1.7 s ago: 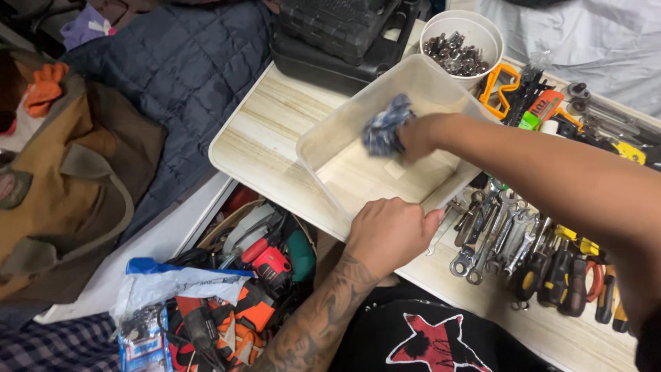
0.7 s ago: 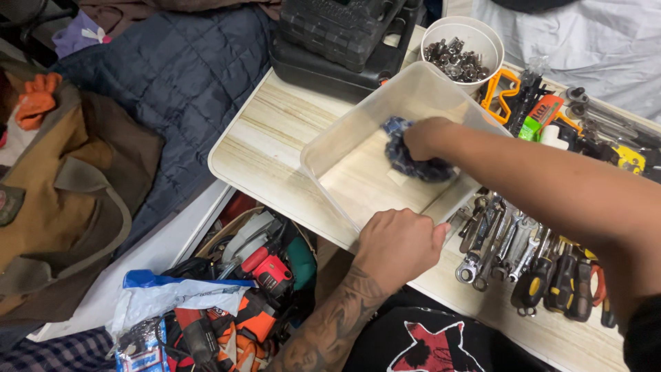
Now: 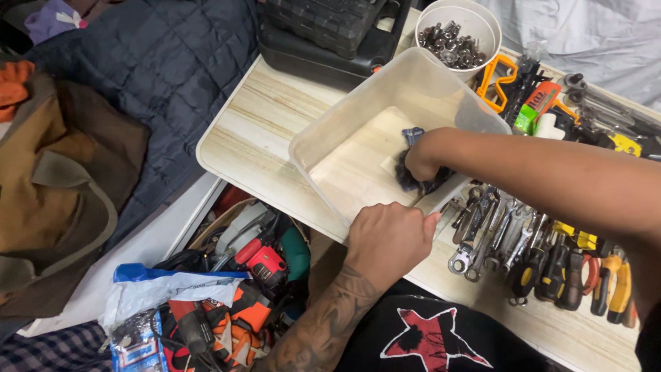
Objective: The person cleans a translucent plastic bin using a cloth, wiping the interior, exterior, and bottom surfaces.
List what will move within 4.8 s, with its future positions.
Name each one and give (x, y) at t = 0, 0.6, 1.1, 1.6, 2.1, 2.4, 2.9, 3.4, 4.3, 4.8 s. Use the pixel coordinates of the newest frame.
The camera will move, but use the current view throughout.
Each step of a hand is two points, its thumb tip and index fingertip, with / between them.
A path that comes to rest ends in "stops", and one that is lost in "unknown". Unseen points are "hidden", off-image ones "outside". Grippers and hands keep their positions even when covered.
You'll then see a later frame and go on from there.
translucent plastic bin: (396, 142) (397, 143) (399, 146) (405, 142) (402, 140) (402, 138) (403, 140) (402, 135) (402, 132) (382, 135)
blue plaid cloth: (415, 167) (364, 154) (379, 123) (352, 148) (371, 200) (399, 188) (382, 135) (347, 161) (326, 104) (407, 45)
left hand: (436, 217)/(409, 237) (394, 197)/(397, 184) (314, 180)/(312, 131) (317, 174)/(320, 140) (314, 174)/(326, 151) (315, 175)/(326, 152) (317, 173)/(330, 156) (316, 172)/(306, 126) (317, 166)/(277, 118) (314, 169)/(280, 120)
right hand: (429, 178)/(431, 174) (384, 136)/(385, 125) (383, 163)/(393, 143) (333, 194)/(330, 187) (384, 233)/(378, 227) (402, 194)/(405, 191) (398, 154)/(401, 146) (365, 163)/(367, 159) (324, 144)/(298, 119) (403, 53)/(415, 17)

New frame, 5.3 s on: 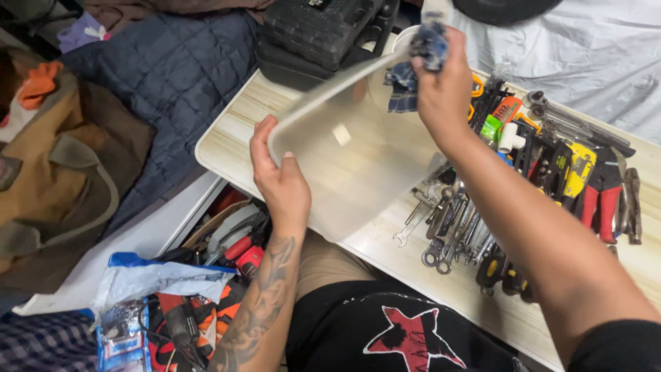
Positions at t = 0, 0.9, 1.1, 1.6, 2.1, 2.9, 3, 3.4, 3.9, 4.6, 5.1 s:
translucent plastic bin: (356, 145) (345, 143) (338, 140) (337, 142) (332, 146) (344, 145) (352, 144) (356, 142) (366, 140) (374, 139) (369, 143)
blue plaid cloth: (418, 62) (318, 148) (319, 133) (332, 107) (340, 77) (402, 68) (430, 85) (432, 96) (338, 109) (300, 115) (360, 47)
left hand: (286, 158)/(272, 121) (324, 209)/(321, 188) (323, 213)/(322, 193) (325, 213)/(325, 193) (325, 212)/(326, 192) (329, 209)/(327, 194) (330, 207)/(327, 194) (320, 211)/(321, 189) (331, 212)/(291, 174) (355, 177)/(323, 138) (350, 182)/(333, 146)
right hand: (417, 58)/(436, 33) (326, 173)/(313, 132) (331, 162)/(311, 135) (300, 140)/(288, 115) (339, 100)/(329, 82) (411, 87)/(409, 72) (440, 74)/(430, 79) (436, 107)/(440, 77) (370, 141)/(343, 114) (319, 160)/(307, 121) (347, 84)/(346, 54)

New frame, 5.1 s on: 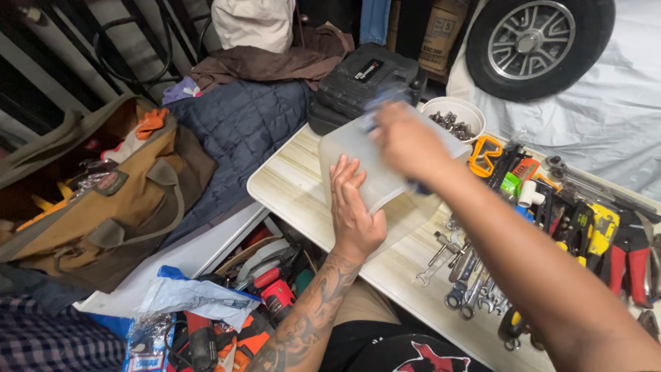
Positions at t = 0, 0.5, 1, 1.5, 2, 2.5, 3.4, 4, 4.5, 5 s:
blue plaid cloth: (387, 109) (410, 150) (343, 146) (381, 152) (434, 145) (437, 142) (334, 209) (360, 136) (334, 148) (428, 140)
left hand: (373, 204)/(363, 173) (372, 207)/(363, 175) (365, 207)/(353, 171) (372, 205)/(359, 172) (365, 205)/(358, 176) (345, 203)/(338, 178) (362, 235)/(337, 200) (338, 222)/(320, 179) (338, 220)/(332, 184) (337, 216)/(334, 186)
right hand: (376, 133)/(377, 113) (377, 122)/(378, 106) (337, 158)/(331, 143) (367, 153)/(365, 137) (443, 135)/(443, 126) (437, 153)/(433, 127) (355, 236)/(325, 198) (362, 160)/(361, 142) (335, 176)/(332, 159) (424, 161)/(427, 144)

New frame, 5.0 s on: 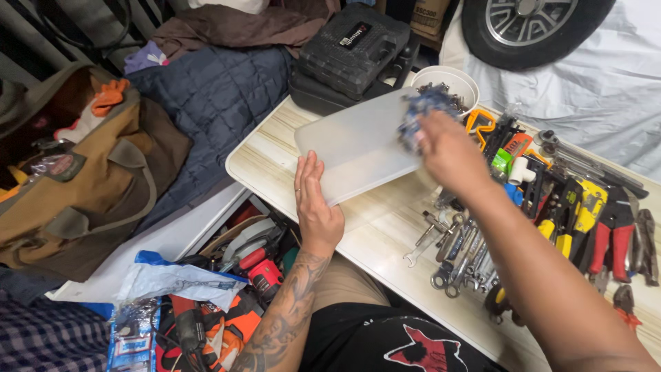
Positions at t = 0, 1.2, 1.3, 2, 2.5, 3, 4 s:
translucent plastic bin: (370, 155) (382, 155) (383, 153) (378, 160) (378, 160) (399, 150) (400, 146)
blue plaid cloth: (424, 112) (313, 125) (310, 131) (465, 139) (408, 120) (336, 184) (322, 111)
left hand: (324, 197)/(320, 165) (325, 199)/(318, 163) (324, 197)/(317, 163) (321, 198)/(316, 158) (338, 218)/(311, 185) (367, 193)/(342, 160) (349, 188)/(332, 146)
right hand: (419, 135)/(422, 115) (319, 145)/(313, 131) (318, 153)/(312, 137) (460, 162)/(464, 125) (418, 121)/(414, 97) (359, 212)/(336, 158) (326, 136)/(322, 114)

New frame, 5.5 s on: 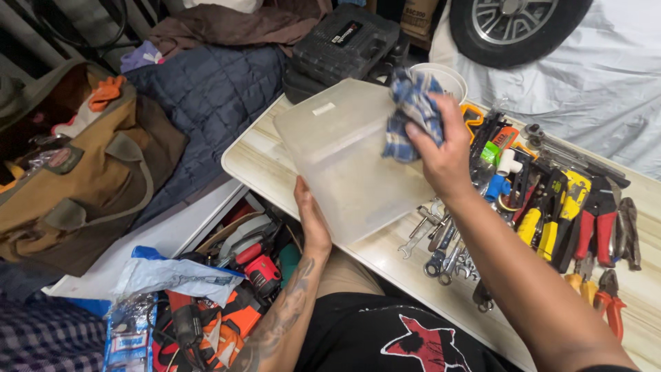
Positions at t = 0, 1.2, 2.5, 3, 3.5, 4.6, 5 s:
translucent plastic bin: (356, 160) (340, 165) (346, 164) (347, 167) (351, 168) (361, 145) (373, 158)
blue plaid cloth: (413, 112) (350, 124) (342, 157) (405, 158) (322, 147) (440, 151) (452, 169)
left hand: (305, 195)/(304, 172) (320, 183)/(293, 163) (312, 184)/(292, 166) (316, 185)/(296, 166) (312, 185)/(293, 166) (282, 162)/(304, 152) (320, 190)/(302, 159)
right hand: (407, 130)/(421, 100) (343, 140)/(350, 117) (337, 169)/(342, 140) (402, 183)/(403, 153) (316, 168)/(315, 138) (448, 140)/(441, 128) (450, 158)/(439, 148)

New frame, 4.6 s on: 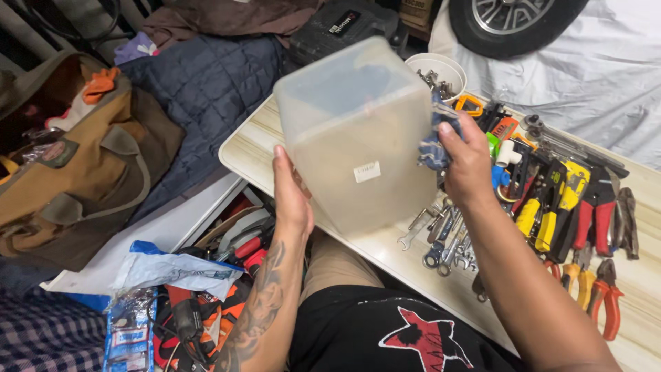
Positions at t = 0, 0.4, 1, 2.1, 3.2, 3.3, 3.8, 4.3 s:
translucent plastic bin: (356, 134) (369, 147) (364, 159) (368, 161) (372, 158) stops
blue plaid cloth: (436, 139) (448, 158) (433, 177) (342, 181) (339, 177) (351, 212) (375, 182) (357, 208)
left hand: (277, 152)/(299, 141) (315, 179)/(297, 148) (311, 191)/(307, 171) (327, 193)/(313, 155) (333, 192)/(319, 157) (332, 192)/(318, 156) (335, 190)/(321, 156) (334, 173)/(317, 159)
right hand: (444, 128)/(437, 116) (445, 147)/(435, 136) (426, 181)/(419, 173) (344, 209)/(329, 191) (358, 214)/(349, 208) (353, 220)/(344, 214) (376, 192)/(376, 188) (349, 202)/(342, 204)

